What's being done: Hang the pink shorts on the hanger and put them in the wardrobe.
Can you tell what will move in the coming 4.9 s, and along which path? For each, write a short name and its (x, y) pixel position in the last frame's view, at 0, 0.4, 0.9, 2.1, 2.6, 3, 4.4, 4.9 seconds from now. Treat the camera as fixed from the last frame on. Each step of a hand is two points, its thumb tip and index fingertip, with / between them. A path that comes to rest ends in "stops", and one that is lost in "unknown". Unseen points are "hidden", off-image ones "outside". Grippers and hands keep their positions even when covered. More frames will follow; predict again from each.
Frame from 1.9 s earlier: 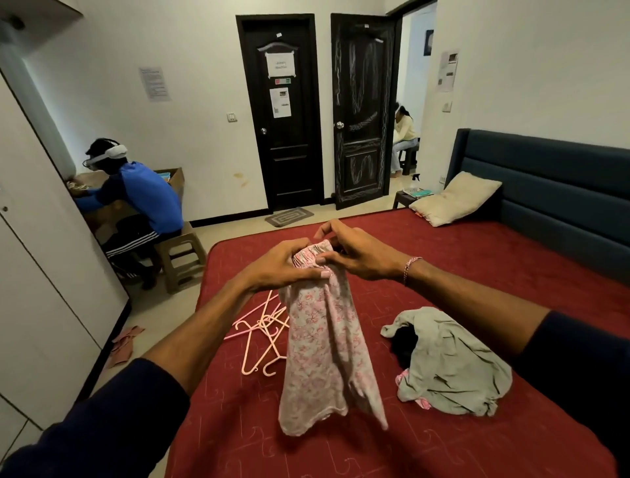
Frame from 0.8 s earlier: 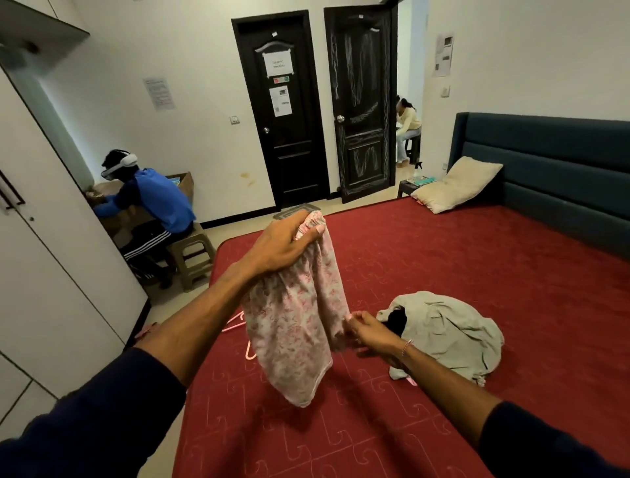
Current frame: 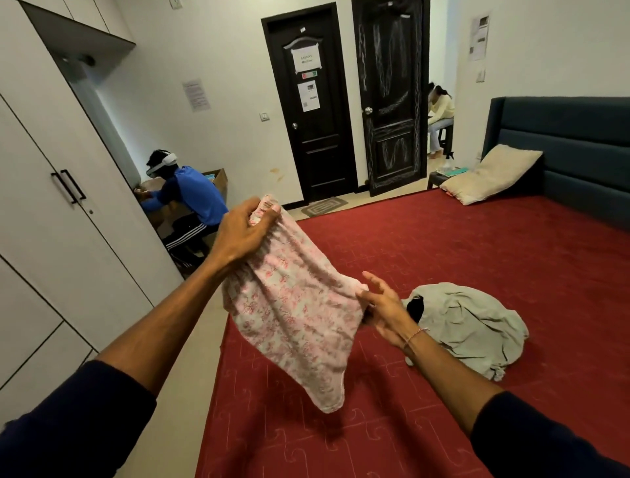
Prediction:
pink floral shorts: (293, 304) (324, 354) (328, 424) (320, 436) (321, 436) (321, 439) (323, 436) (323, 443)
left hand: (277, 204)/(271, 220) (258, 308)/(259, 323) (262, 396)/(265, 408) (273, 459)/(269, 449) (267, 474)/(270, 461) outside/(262, 477) (319, 427)/(314, 418) (338, 423)/(334, 390)
right hand: (357, 296)/(360, 278) (383, 315)/(392, 318) (341, 354)/(351, 360) (387, 447)/(393, 454) (391, 444)/(393, 452) (391, 465)/(398, 477) (362, 396)/(363, 388) (358, 375)/(363, 370)

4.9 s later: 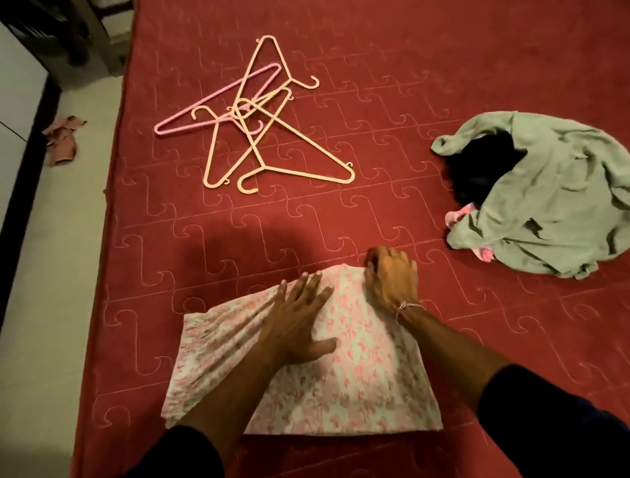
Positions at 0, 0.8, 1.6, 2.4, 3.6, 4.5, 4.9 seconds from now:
pink floral shorts: (310, 363) (319, 327) (317, 359) (330, 345) (345, 348) (356, 352) (322, 352)
peach plastic hanger: (285, 151) (287, 152) (247, 250) (186, 365) (272, 344) (298, 337) (287, 284)
left hand: (339, 338)/(330, 283) (301, 236)/(272, 211) (216, 253)/(232, 246) (143, 383)/(149, 359) (234, 342)/(238, 337) (259, 331)/(264, 320) (253, 288)/(277, 276)
right hand: (372, 260)/(377, 251) (311, 184)/(307, 172) (245, 295)/(245, 293) (156, 369)/(196, 348) (361, 315)/(367, 327) (379, 295)/(392, 265) (352, 189)/(350, 128)

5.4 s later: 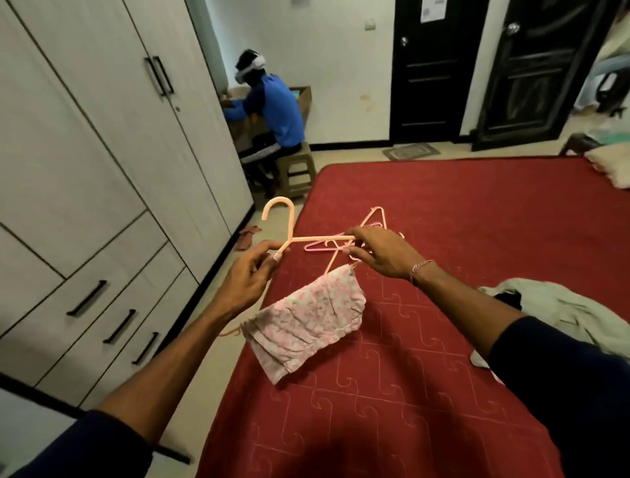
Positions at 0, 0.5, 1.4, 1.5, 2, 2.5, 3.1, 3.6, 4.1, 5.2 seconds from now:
pink floral shorts: (307, 321) (172, 348) outside outside outside outside hidden hidden hidden hidden
peach plastic hanger: (295, 268) (63, 286) hidden hidden hidden hidden hidden hidden hidden hidden
left hand: (278, 253)/(290, 251) (66, 245)/(86, 256) unknown
right hand: (345, 249)/(348, 237) (198, 234)/(196, 250) unknown

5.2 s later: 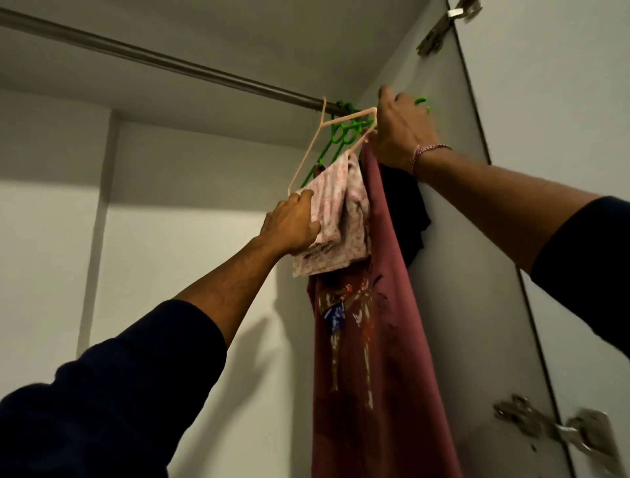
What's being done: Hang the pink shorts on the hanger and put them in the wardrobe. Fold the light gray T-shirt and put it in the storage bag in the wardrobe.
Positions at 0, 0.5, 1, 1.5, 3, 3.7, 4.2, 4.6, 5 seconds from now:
peach plastic hanger: (330, 143) (342, 127) hidden hidden hidden hidden hidden hidden hidden
left hand: (319, 223)/(309, 195) (477, 325)/(450, 275) unknown
right hand: (376, 129)/(384, 105) (509, 330)/(496, 291) unknown

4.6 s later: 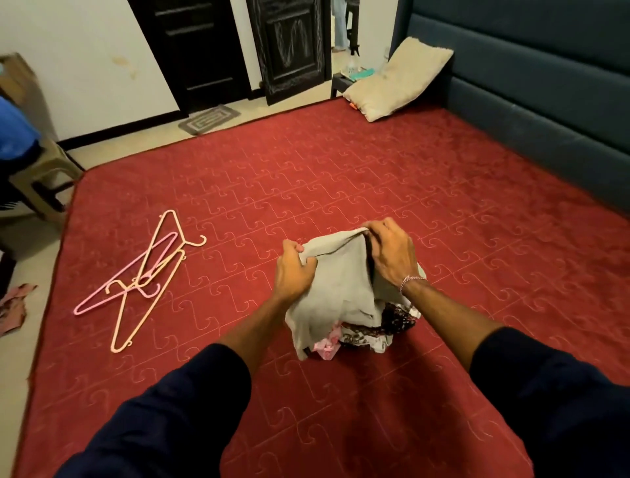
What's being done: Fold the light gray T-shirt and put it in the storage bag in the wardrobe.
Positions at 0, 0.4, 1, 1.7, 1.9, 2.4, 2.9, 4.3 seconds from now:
light gray T-shirt: (340, 281) (321, 260) (203, 339) (114, 326) (58, 343) outside (28, 315) (60, 370)
left hand: (309, 258)/(303, 253) (312, 271)/(288, 255) (27, 183)/(84, 229) outside outside unknown
right hand: (370, 230)/(365, 228) (321, 162)/(320, 169) (53, 336)/(69, 212) outside outside outside unknown

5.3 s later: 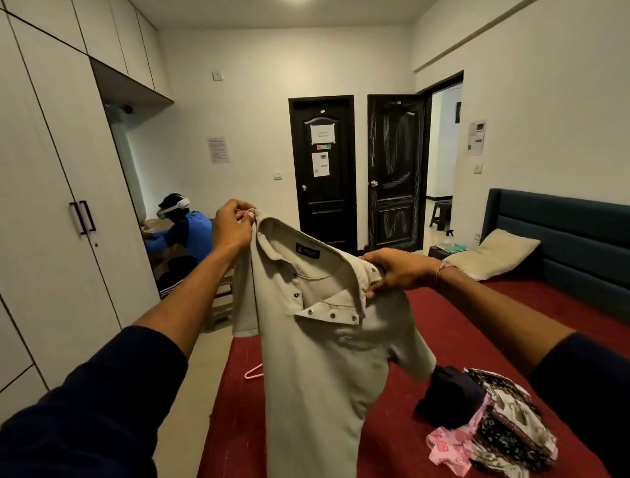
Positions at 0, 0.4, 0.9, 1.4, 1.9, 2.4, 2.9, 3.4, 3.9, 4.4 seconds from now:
light gray T-shirt: (320, 355) (328, 346) (330, 405) outside outside outside stops
left hand: (250, 213)/(252, 208) (226, 230)/(233, 232) (237, 261)/(230, 273) (262, 311)/(255, 315) (288, 398)/(282, 404) (326, 462)/(327, 463) (325, 461)/(327, 462) (330, 460)/(330, 461) (328, 459)/(321, 467) (323, 462)/(320, 467)
right hand: (364, 297)/(359, 277) (364, 248)/(383, 253) (373, 276)/(422, 293) (376, 324)/(417, 330) (348, 397)/(377, 409) (333, 460)/(339, 463) (330, 463)/(337, 465) (335, 461)/(335, 464) (332, 459)/(332, 462) outside/(332, 471)

